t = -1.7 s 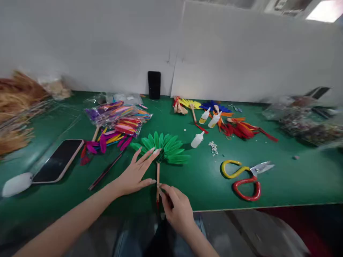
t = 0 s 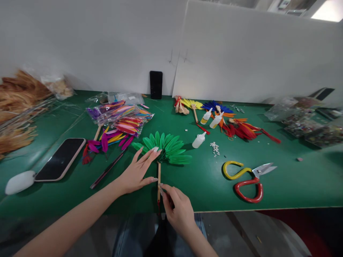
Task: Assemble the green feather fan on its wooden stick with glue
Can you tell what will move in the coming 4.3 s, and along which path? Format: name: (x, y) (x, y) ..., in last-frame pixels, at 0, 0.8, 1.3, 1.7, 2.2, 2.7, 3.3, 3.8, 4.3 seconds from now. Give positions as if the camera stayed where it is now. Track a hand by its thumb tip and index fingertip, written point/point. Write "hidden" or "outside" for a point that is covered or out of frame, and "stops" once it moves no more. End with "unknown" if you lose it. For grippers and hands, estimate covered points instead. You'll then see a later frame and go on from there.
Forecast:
right hand: (165, 194)/(160, 187) (165, 194)/(160, 188) (165, 193)/(160, 188) (160, 197)/(160, 183) (158, 196)/(156, 181) stops

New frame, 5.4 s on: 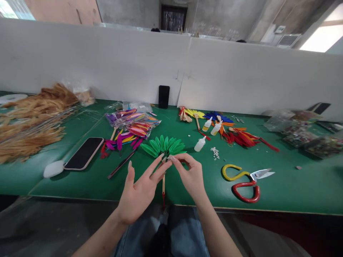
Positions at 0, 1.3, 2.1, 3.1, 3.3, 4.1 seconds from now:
green feather fan on wooden stick: (165, 151) (165, 151) (163, 155) (167, 144) (166, 144) (157, 144)
left hand: (132, 166)/(163, 156) (157, 169)/(172, 152) (166, 176)/(162, 178) (169, 171)/(168, 171) (169, 170)/(168, 168) (164, 168)/(164, 173)
right hand: (173, 158)/(171, 160) (181, 157)/(177, 164) (180, 175)/(176, 177) (177, 162)/(170, 154) (177, 162)/(169, 154) (189, 161)/(185, 165)

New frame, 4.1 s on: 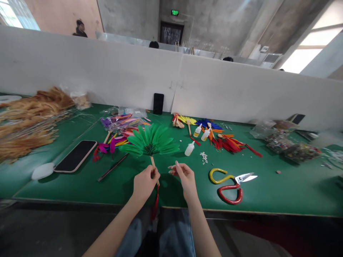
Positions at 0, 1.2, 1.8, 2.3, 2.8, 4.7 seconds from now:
green feather fan on wooden stick: (150, 148) (155, 159) stops
white glue bottle: (190, 148) (192, 149) (183, 144) stops
clear bag of colorful feathers: (125, 123) (125, 123) (125, 123) (127, 123) hidden (161, 150)
left hand: (155, 171)/(154, 176) (154, 172)/(152, 186) (127, 143)/(128, 146) (118, 126)/(121, 125) unknown
right hand: (177, 164)/(174, 168) (216, 143)/(198, 134) (200, 132)/(186, 128) (194, 134)/(183, 132) (206, 140)/(204, 132) unknown

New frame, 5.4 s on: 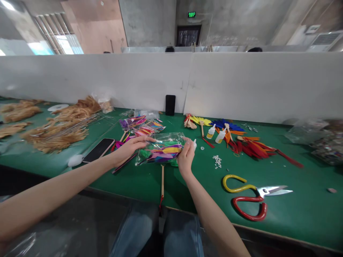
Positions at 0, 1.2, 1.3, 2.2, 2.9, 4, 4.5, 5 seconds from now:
clear bag of colorful feathers: (161, 150) (167, 150) (167, 150) (145, 121) (142, 127) stops
single green feather: hidden hidden hidden (138, 112) hidden (167, 134) (168, 139) (169, 142)
left hand: (147, 144)/(156, 141) (164, 147)/(161, 148) (164, 149)/(161, 150) (131, 115)/(131, 120) (115, 112)/(113, 113) (157, 134)/(158, 139) (158, 137)/(159, 142) (164, 143)/(164, 147)
right hand: (189, 141)/(182, 139) (184, 141)/(183, 138) (185, 140)/(183, 137) (179, 139)/(179, 139) (172, 142)/(171, 146) (167, 144)/(167, 145) (167, 144)/(168, 147) (166, 146)/(168, 150)

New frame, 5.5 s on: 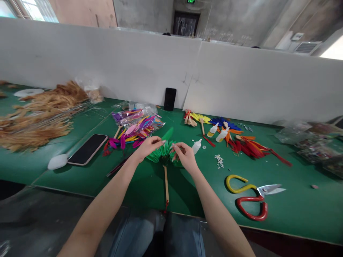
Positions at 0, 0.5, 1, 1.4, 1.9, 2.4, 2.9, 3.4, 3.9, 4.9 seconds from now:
white glue bottle: (196, 146) (196, 146) (196, 146) (196, 146) (196, 146) (196, 146) (196, 146) (196, 145) (191, 140) (143, 141)
single green feather: (167, 135) (143, 127) (146, 131) (149, 132) (150, 132) (148, 153) (144, 161) (139, 168) stops
left hand: (165, 143)/(162, 146) (155, 132)/(151, 137) (155, 133)/(154, 138) (159, 135)/(157, 141) (160, 135)/(157, 141) (156, 155)/(148, 164) (152, 163)/(148, 164) (203, 153)/(196, 143) (200, 145)/(193, 147) (143, 137)/(140, 142)
right hand: (174, 145)/(173, 149) (178, 142)/(176, 142) (178, 142)/(177, 145) (178, 142)/(176, 146) (180, 141)/(175, 146) (182, 140)/(176, 149) (188, 162)/(186, 170) (211, 182)/(207, 187) (215, 171)/(214, 186) (186, 169)/(188, 183)

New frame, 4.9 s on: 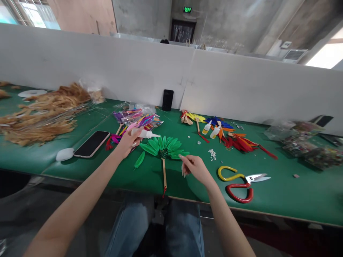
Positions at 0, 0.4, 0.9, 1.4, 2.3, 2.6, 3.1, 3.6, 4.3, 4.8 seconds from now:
white glue bottle: (144, 133) (152, 127) (146, 127) (146, 128) (171, 144) (187, 153) (186, 160) stops
left hand: (144, 130)/(141, 135) (149, 120)/(145, 129) (145, 120)/(142, 127) (143, 120)/(141, 128) (166, 138)/(170, 145) (163, 149)/(165, 150) (144, 150)/(149, 147) (142, 153)/(145, 151) (139, 155)/(143, 153) (138, 155)/(142, 154)
right hand: (181, 157)/(183, 169) (177, 163)/(176, 167) (169, 149)/(166, 153) (152, 168)/(156, 149) (170, 149)/(169, 140) (182, 156)/(181, 150) (186, 167)/(192, 156) (161, 171)/(162, 155) (156, 168)/(158, 155) (156, 167)/(159, 155)

